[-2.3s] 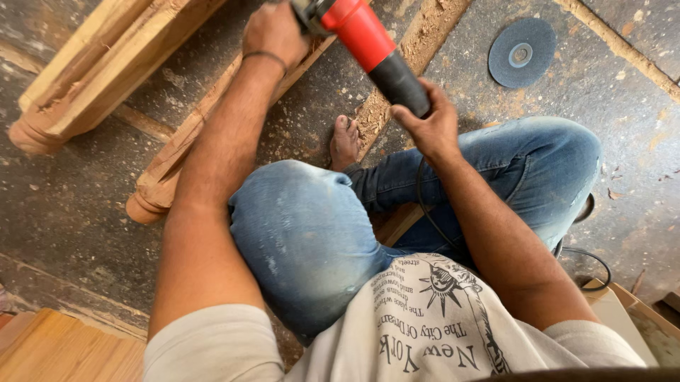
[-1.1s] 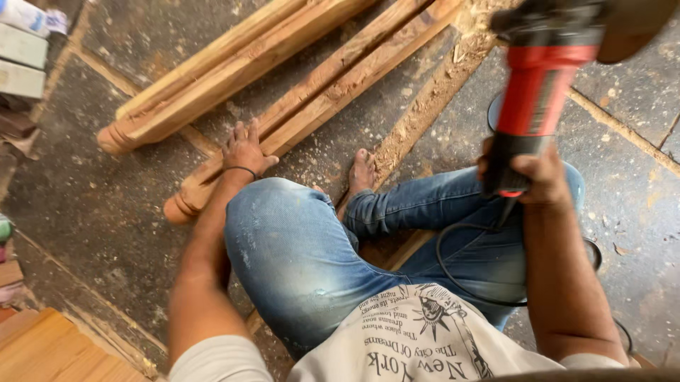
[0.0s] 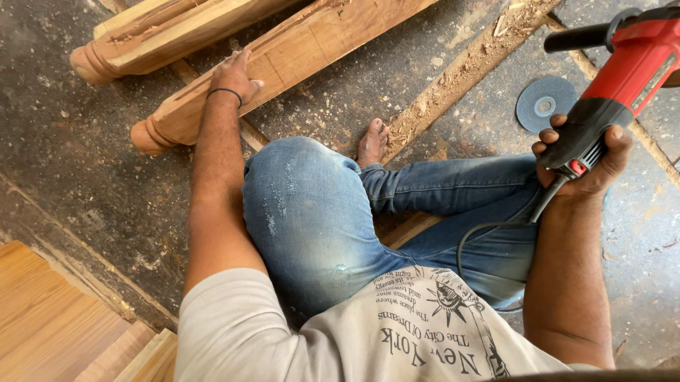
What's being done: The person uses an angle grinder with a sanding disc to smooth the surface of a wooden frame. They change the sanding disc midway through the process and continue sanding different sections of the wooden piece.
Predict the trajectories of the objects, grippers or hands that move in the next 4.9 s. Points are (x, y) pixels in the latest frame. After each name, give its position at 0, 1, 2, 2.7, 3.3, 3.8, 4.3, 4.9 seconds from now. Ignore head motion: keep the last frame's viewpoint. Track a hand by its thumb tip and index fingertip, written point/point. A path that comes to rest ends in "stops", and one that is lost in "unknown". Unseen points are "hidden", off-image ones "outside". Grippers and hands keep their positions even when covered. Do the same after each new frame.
red and black angle grinder: (627, 85) (642, 79) (621, 142) (519, 60) (504, 241) (452, 249) (486, 235) (528, 250)
reddish grooved wooden post: (303, 48) (338, 73) (356, 34) (377, 55) stops
worn brown sanding disc: hidden hidden hidden outside (635, 236) (534, 228) (575, 213) (634, 238)
small metal lock nut: hidden hidden hidden outside (635, 236) (534, 228) (577, 212) hidden
left hand: (262, 85)/(245, 48) (285, 106)/(273, 76) (318, 82)/(288, 41) (536, 96)/(527, 49) (536, 288)/(546, 231) (496, 262)/(515, 226) (535, 226)/(546, 213) (585, 228)/(591, 208)
right hand: (612, 137)/(579, 123) (641, 130)/(599, 114) (636, 135)/(601, 124) (472, 141)/(536, 88) (552, 282)/(616, 270) (515, 294)/(538, 271) (585, 281)/(611, 256) (565, 259)/(625, 220)

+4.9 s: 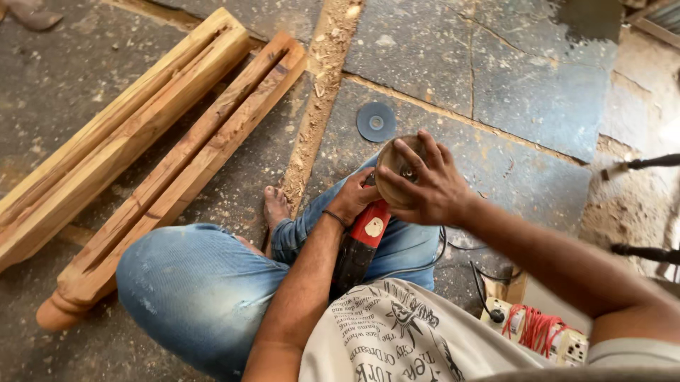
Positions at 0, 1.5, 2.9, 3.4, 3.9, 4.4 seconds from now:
red and black angle grinder: (372, 221) (390, 226) (374, 226) (360, 219) (370, 200) (408, 223)
worn brown sanding disc: (404, 173) (425, 176) (397, 172) (376, 162) (404, 139) (446, 159)
small metal lock nut: hidden (425, 176) (398, 173) (375, 161) (405, 141) hidden
left hand: (386, 187)/(388, 176) (400, 196)/(390, 187) (380, 185)/(392, 188) (361, 186)/(374, 178) (381, 170)/(371, 146) (428, 187)/(406, 165)
right hand: (387, 208)/(374, 165) (421, 208)/(441, 167) (410, 178)/(416, 138) (438, 254)/(439, 237) (448, 179)/(471, 148) (423, 146)/(463, 122)

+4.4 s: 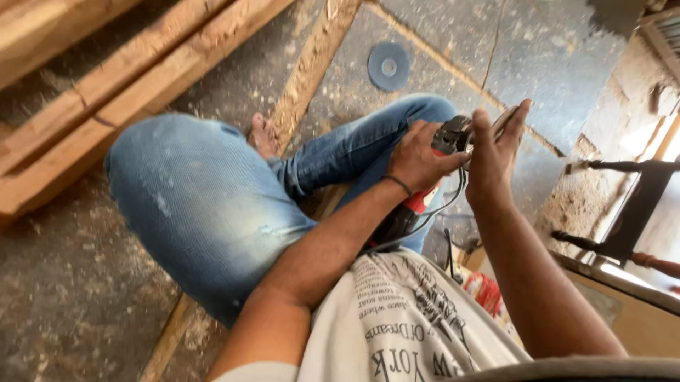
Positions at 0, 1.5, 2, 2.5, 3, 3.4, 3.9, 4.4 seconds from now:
red and black angle grinder: (427, 186) (412, 173) (418, 165) (417, 167) (418, 170) (413, 168) (413, 172) (400, 175)
worn brown sanding disc: (497, 129) (458, 114) (472, 110) (470, 112) (467, 123) (461, 113) (464, 118) (580, 152)
small metal lock nut: hidden (458, 117) (473, 111) (471, 114) (467, 114) (463, 114) (465, 119) (575, 155)
left hand: (468, 155)/(447, 122) (438, 137)/(433, 125) (441, 131)/(434, 120) (441, 134)/(434, 122) (437, 135)/(434, 121) (435, 133)/(429, 122) (437, 136)/(433, 124) (420, 141)/(423, 127)
right hand: (482, 107)/(529, 93) (462, 217)/(453, 216) (484, 51)/(494, 33) (557, 32)/(535, 17) (469, 66)/(480, 64) (467, 110)/(480, 90) (444, 172)/(465, 75) (536, 175)/(614, 123)

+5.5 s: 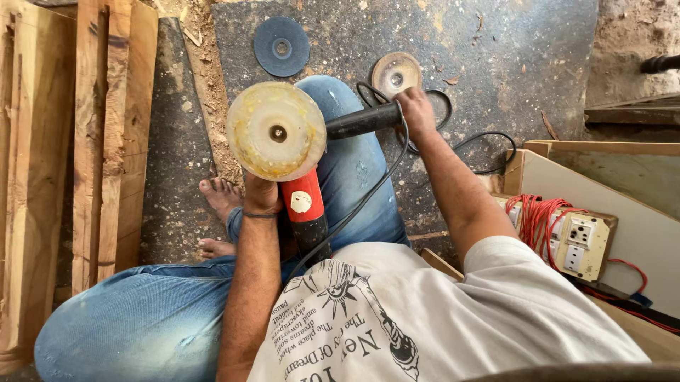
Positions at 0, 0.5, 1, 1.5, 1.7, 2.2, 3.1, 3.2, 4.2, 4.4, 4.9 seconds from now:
red and black angle grinder: (300, 191) (291, 178) (292, 166) (297, 170) (299, 175) (301, 187) (310, 184) (306, 182) (312, 186) (314, 185) (316, 181)
blue-grey sanding disc: (280, 47) (280, 47) (268, 40) outside (301, 59) (287, 124) (301, 115) (298, 112) (310, 112) (315, 112) (310, 108)
small metal lock nut: hidden (434, 93) hidden hidden hidden hidden (449, 100) (452, 83) (262, 159) stops
left hand: (268, 173)/(273, 129) (255, 153)/(264, 122) (265, 139)/(266, 116) (269, 140)/(283, 112) (278, 147)/(289, 115) (286, 153)/(293, 130) (287, 153)/(298, 123) (287, 156)/(301, 125) (295, 152)/(302, 123) (298, 151)/(305, 122) (298, 146)/(304, 123)
right hand: (398, 120)/(394, 100) (360, 73)/(361, 41) (296, 77)/(250, 27) outside (338, 126)/(297, 12) (320, 178)/(249, 107) (444, 108)/(441, 99) (455, 84)/(459, 78) (312, 145)/(287, 121) (313, 140)/(291, 125) (300, 131)/(287, 115)

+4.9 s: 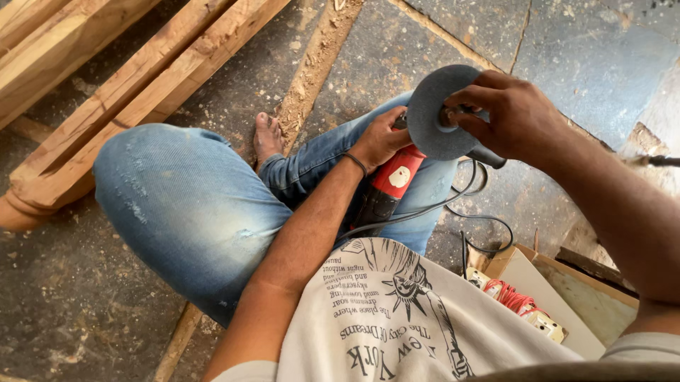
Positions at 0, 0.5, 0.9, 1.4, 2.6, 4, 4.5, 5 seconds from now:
red and black angle grinder: (402, 170) (402, 170) (412, 165) (426, 178) (414, 169) (418, 178) (420, 195) (412, 195)
blue-grey sanding disc: (446, 112) (451, 118) (470, 113) (493, 136) (472, 132) (493, 150) (495, 172) (485, 162)
small metal lock nut: (448, 116) (451, 119) (468, 116) (489, 143) hidden (491, 152) (493, 175) (483, 163)
left hand: (426, 132)/(423, 120) (429, 137)/(422, 121) (444, 135)/(432, 112) (459, 148)/(442, 117) (448, 140)/(432, 110) (458, 161)/(444, 126) (461, 167)/(454, 130) (458, 168)/(443, 132)
right hand: (454, 121)/(450, 103) (451, 122)/(460, 83) (478, 127)/(461, 66) (476, 132)/(500, 33) (491, 130)/(470, 72) (493, 152)/(570, 69) (488, 161)/(517, 108) (490, 157)/(506, 135)

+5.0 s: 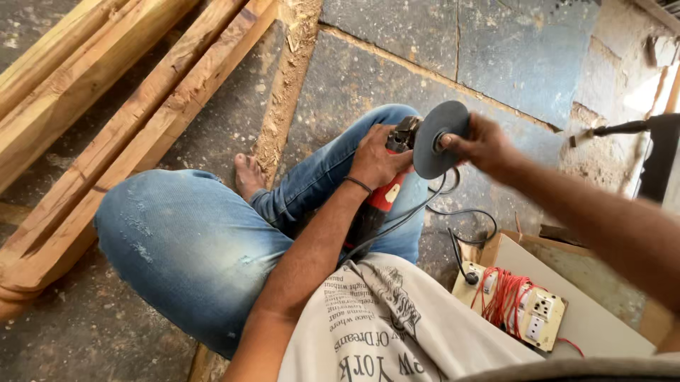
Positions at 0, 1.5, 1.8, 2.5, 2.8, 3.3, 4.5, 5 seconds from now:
red and black angle grinder: (388, 188) (400, 161) (409, 150) (409, 155) (409, 153) (407, 156) (380, 178) (384, 179)
blue-grey sanding disc: (441, 140) (457, 137) (456, 143) (454, 152) (458, 142) (453, 146) (428, 135) (431, 140)
left hand: (420, 151)/(398, 125) (430, 148)/(405, 115) (430, 150)/(406, 117) (430, 154)/(408, 120) (429, 152)/(405, 118) (424, 152)/(400, 118) (405, 147)/(395, 125) (412, 152)/(399, 127)
right hand: (443, 135)/(451, 113) (458, 133)/(474, 89) (464, 143)/(463, 123) (467, 153)/(464, 134) (453, 146)/(464, 110) (443, 146)/(448, 128) (451, 142)/(443, 133) (433, 148)/(417, 103)

